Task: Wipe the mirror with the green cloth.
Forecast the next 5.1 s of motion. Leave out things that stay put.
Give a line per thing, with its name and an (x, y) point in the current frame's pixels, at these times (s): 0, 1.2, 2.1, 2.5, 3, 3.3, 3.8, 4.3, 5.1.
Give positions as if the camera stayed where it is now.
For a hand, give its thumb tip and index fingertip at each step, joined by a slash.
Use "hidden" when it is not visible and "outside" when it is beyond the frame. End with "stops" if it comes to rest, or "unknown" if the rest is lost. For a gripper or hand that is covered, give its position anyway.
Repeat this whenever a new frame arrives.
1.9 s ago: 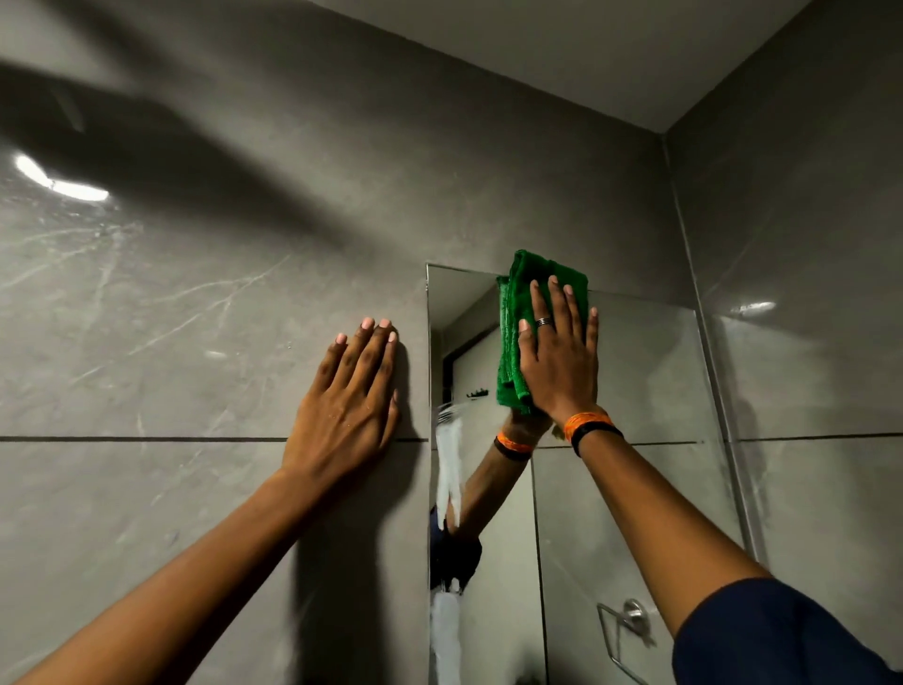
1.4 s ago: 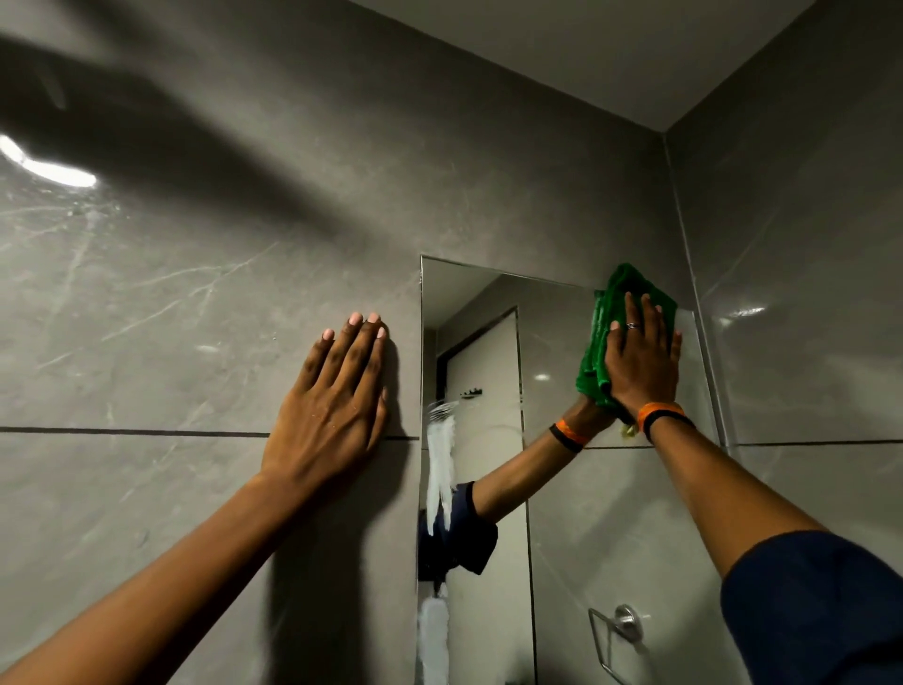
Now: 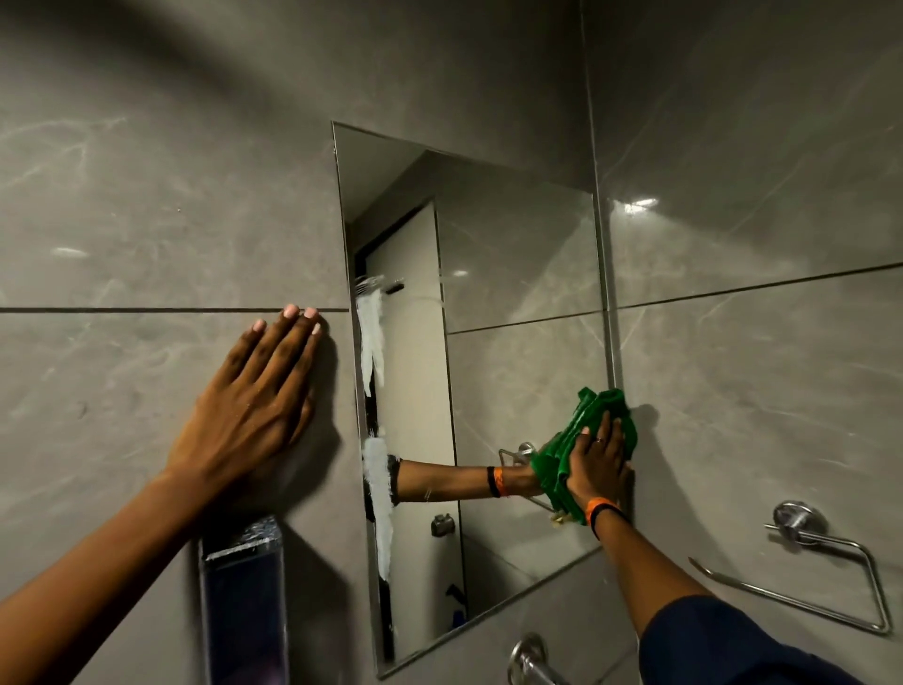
green cloth: (593, 449) (533, 597) (422, 605) (403, 528) (394, 364) (396, 297) (365, 180) (255, 153) outside
left hand: (314, 390)/(309, 323) (316, 412)/(313, 344) (316, 415)/(313, 346) (314, 418)/(313, 347) (293, 402)/(291, 337) (285, 382)/(284, 318) (167, 306)/(162, 239) (39, 260)/(27, 183) outside
right hand: (583, 439)/(610, 416) (530, 577)/(565, 568) (382, 612)/(444, 585) (355, 516)/(421, 494) (356, 336)/(419, 320) (352, 268)/(414, 254) (333, 151)/(378, 122) (210, 123)/(228, 69) outside

